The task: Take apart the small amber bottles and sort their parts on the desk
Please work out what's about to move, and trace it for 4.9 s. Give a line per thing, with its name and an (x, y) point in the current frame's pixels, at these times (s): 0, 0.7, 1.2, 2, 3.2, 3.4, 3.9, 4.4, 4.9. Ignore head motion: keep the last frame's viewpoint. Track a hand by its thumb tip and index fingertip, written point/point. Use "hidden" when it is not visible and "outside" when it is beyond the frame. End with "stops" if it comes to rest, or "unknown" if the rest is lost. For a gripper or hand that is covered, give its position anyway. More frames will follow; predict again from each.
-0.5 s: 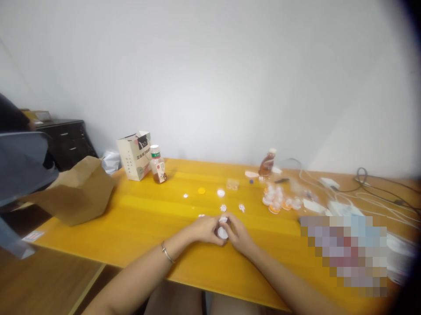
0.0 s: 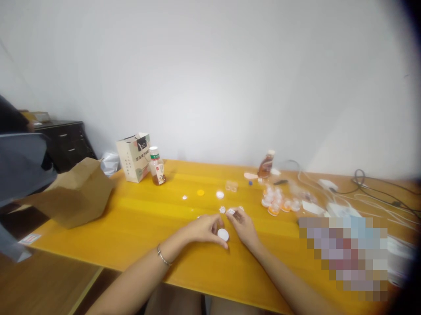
white plastic ring: (231, 212) (224, 206) (223, 211) (224, 212) (224, 211) (225, 210) (237, 203) (226, 214) (225, 215)
small white plastic insert: hidden (222, 206) (221, 211) (223, 212) (222, 210) (223, 210) (215, 201) (216, 201) (218, 204)
left hand: (227, 248)/(222, 228) (224, 209)/(225, 208) (221, 214)/(225, 211) (222, 214)/(225, 213) (223, 213)/(224, 208) (222, 212)/(224, 207) (215, 205)/(217, 199) (216, 204)/(220, 198) (218, 209)/(226, 201)
right hand: (227, 213)/(228, 213) (225, 210)/(223, 216) (224, 209)/(220, 213) (226, 210)/(221, 213) (226, 208)/(224, 211) (226, 207)/(225, 211) (237, 201)/(235, 204) (226, 212)/(226, 212) (228, 208)/(227, 208)

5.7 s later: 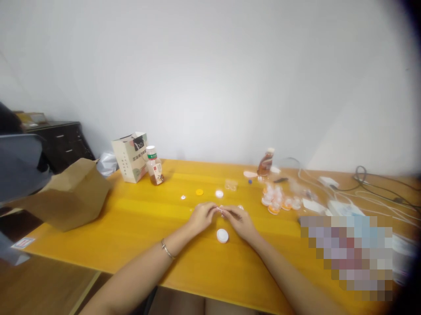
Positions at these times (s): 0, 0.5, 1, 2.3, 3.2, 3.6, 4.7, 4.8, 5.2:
small white plastic insert: (220, 209) (221, 209) (220, 214) (221, 210) (248, 206) (248, 211) stops
round white cap: (222, 235) (222, 235) (222, 235) (222, 235) (222, 235) (222, 235) (224, 227) (227, 217) (231, 196)
left hand: (217, 209)/(220, 211) (217, 211)/(221, 215) (217, 211)/(220, 216) (214, 209)/(215, 214) (225, 225)/(224, 217) (220, 246)/(225, 227) (220, 243)/(221, 231) stops
right hand: (223, 211)/(218, 210) (224, 208)/(221, 211) (222, 212)/(221, 212) (225, 210)/(223, 210) (249, 202)/(246, 204) (251, 207)/(246, 209) (227, 231)/(225, 225) (230, 221)/(228, 216) (230, 199)/(230, 197)

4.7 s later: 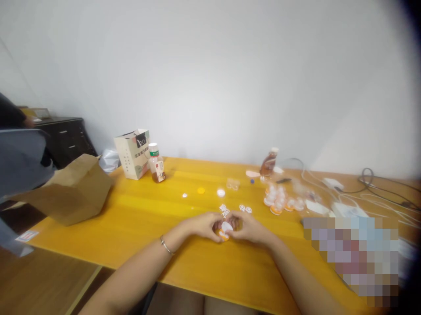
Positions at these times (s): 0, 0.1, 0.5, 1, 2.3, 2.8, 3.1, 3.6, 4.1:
round white cap: (226, 227) (229, 216) (233, 195) stops
tiny white gear: hidden (227, 235) (227, 235) (228, 235) hidden hidden (202, 216) stops
left hand: (222, 242)/(223, 230) (222, 242)/(223, 230) (222, 242)/(224, 230) (222, 242)/(224, 230) (222, 236)/(221, 233) (217, 223)/(217, 224) (198, 212)/(198, 212) (200, 217)/(202, 217) (229, 235)/(231, 236)
right hand: (229, 230)/(226, 224) (232, 220)/(230, 215) (232, 198)/(232, 196) (232, 194)/(233, 189) (224, 238)/(224, 232) stops

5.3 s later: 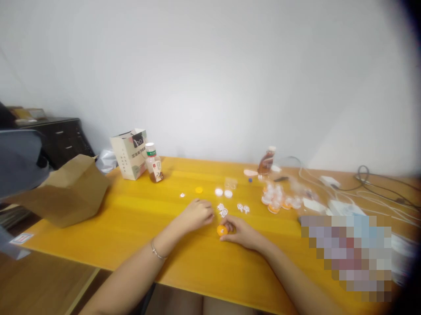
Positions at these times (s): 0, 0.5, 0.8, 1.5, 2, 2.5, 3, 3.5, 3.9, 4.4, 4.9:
orange round base: (222, 231) (222, 231) (222, 230) (223, 232) (223, 232) (222, 231) (222, 231) (223, 231) (223, 229) (223, 219) (189, 187)
left hand: (212, 216)/(209, 217) (200, 212)/(198, 213) (201, 212)/(199, 214) (223, 230)/(223, 226) (223, 229)/(221, 229) (224, 230)/(221, 229) (203, 207)/(201, 209) (188, 205)/(187, 207) (200, 208)/(198, 210) (217, 219)/(219, 220) (187, 187)/(189, 189)
right hand: (221, 238)/(222, 229) (222, 237)/(223, 228) (222, 237)/(222, 229) (222, 237)/(224, 230) (223, 236)/(224, 230) (223, 235)/(223, 230) (222, 237)/(223, 230) (222, 236)/(223, 230) (223, 235)/(223, 228) (227, 224)/(223, 214) (233, 209)/(232, 210)

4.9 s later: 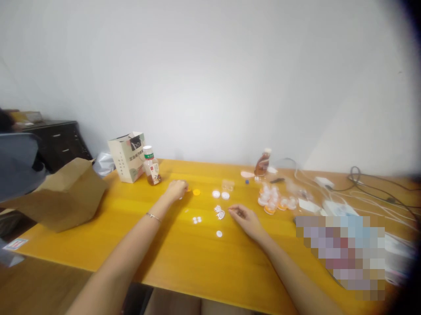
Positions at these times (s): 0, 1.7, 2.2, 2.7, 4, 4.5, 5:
small white disc: (219, 234) hidden hidden (185, 197) stops
left hand: (184, 189)/(186, 192) (212, 218)/(212, 220) (187, 197)/(186, 197) (188, 195)/(187, 194) (219, 245)/(221, 234) stops

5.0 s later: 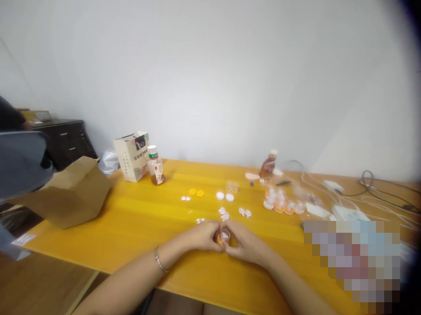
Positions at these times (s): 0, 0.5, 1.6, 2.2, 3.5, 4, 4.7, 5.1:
clear plastic cover: (225, 235) (223, 234) (223, 232) (219, 186) (223, 185) stops
white plastic core: (225, 236) (223, 235) (223, 233) (221, 233) (222, 233) (219, 224) (219, 220) (221, 217)
left hand: (222, 249)/(223, 238) (223, 249)/(227, 232) (227, 244)/(232, 232) (220, 190)/(221, 183) (223, 240)/(225, 236) (219, 227)/(222, 227) (224, 225)/(220, 222) (224, 221)/(224, 216)
right hand: (227, 243)/(222, 236) (223, 246)/(222, 237) (220, 244)/(222, 237) (221, 245)/(223, 238) (222, 243)/(223, 239) (222, 243)/(226, 244) (225, 225)/(221, 223) (223, 217)/(220, 218)

